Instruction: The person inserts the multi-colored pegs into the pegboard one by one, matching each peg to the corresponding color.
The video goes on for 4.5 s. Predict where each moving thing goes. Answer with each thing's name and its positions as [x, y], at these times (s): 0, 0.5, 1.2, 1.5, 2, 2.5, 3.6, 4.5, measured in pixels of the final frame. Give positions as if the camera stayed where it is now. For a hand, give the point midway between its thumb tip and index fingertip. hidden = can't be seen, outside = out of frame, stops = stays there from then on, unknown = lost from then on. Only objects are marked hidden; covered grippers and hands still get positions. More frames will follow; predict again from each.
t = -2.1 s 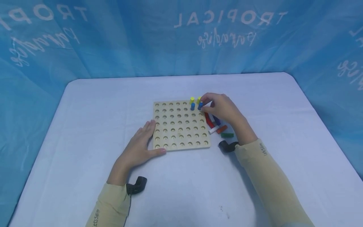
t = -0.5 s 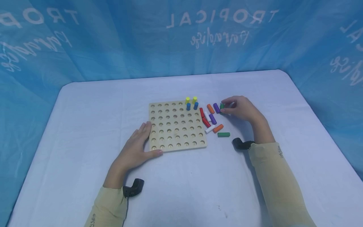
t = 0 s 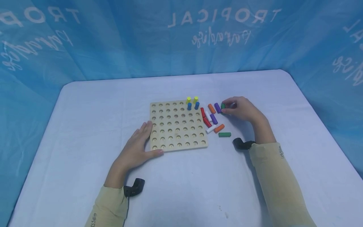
green peg: [223, 107] [223, 107] [224, 105] [223, 102] [214, 100] [199, 104] [191, 112] [191, 113]
right hand: [223, 108] [224, 108] [225, 106] [223, 103] [214, 101] [199, 105] [190, 113] [190, 114]

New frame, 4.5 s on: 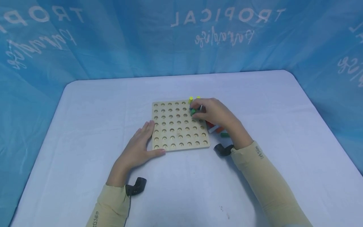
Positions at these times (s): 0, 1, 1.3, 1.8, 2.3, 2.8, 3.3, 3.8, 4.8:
green peg: [225, 135] [225, 135] [225, 135] [225, 135] [225, 134] [226, 133] [222, 126] [220, 119] [219, 109]
right hand: [192, 114] [212, 111] [217, 118] [222, 131] [224, 135] [226, 136] [222, 129] [219, 122] [217, 112]

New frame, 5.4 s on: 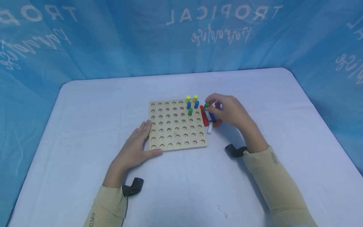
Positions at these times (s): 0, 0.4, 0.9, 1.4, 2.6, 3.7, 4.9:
green peg: [206, 106] [201, 106] [199, 108] [199, 109] stops
right hand: [207, 107] [203, 107] [200, 109] [200, 111] [198, 113] [211, 100] [202, 110]

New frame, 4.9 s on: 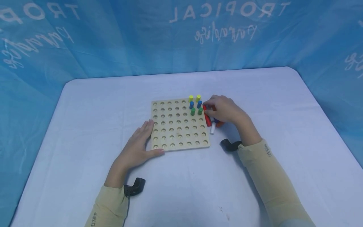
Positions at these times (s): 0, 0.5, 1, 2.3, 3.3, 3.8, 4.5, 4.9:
red peg: [205, 109] [205, 109] [205, 109] [207, 104] [198, 108] [195, 115] stops
right hand: [205, 109] [205, 110] [205, 110] [206, 106] [199, 111] [196, 117] [195, 120] [195, 121]

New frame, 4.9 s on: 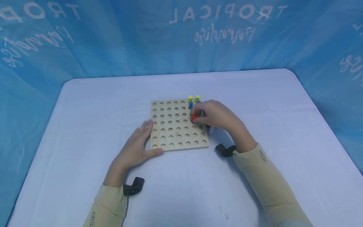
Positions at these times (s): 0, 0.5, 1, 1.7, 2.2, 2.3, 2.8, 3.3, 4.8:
red peg: [207, 123] [207, 123] [207, 123] [207, 120] [207, 119] [207, 119] [208, 116] [204, 115] [201, 118]
right hand: [194, 121] [197, 117] [208, 118] [206, 122] [207, 123] [207, 122] [207, 119] [204, 118] [211, 114]

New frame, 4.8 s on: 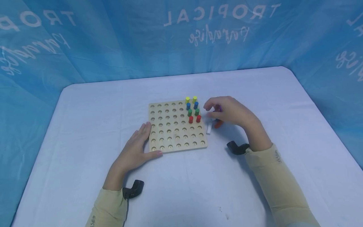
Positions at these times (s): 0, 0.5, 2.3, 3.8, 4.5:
white peg: hidden [211, 116] [210, 111] [195, 120] [193, 125]
right hand: [207, 114] [213, 109] [211, 111] [197, 122] [194, 127]

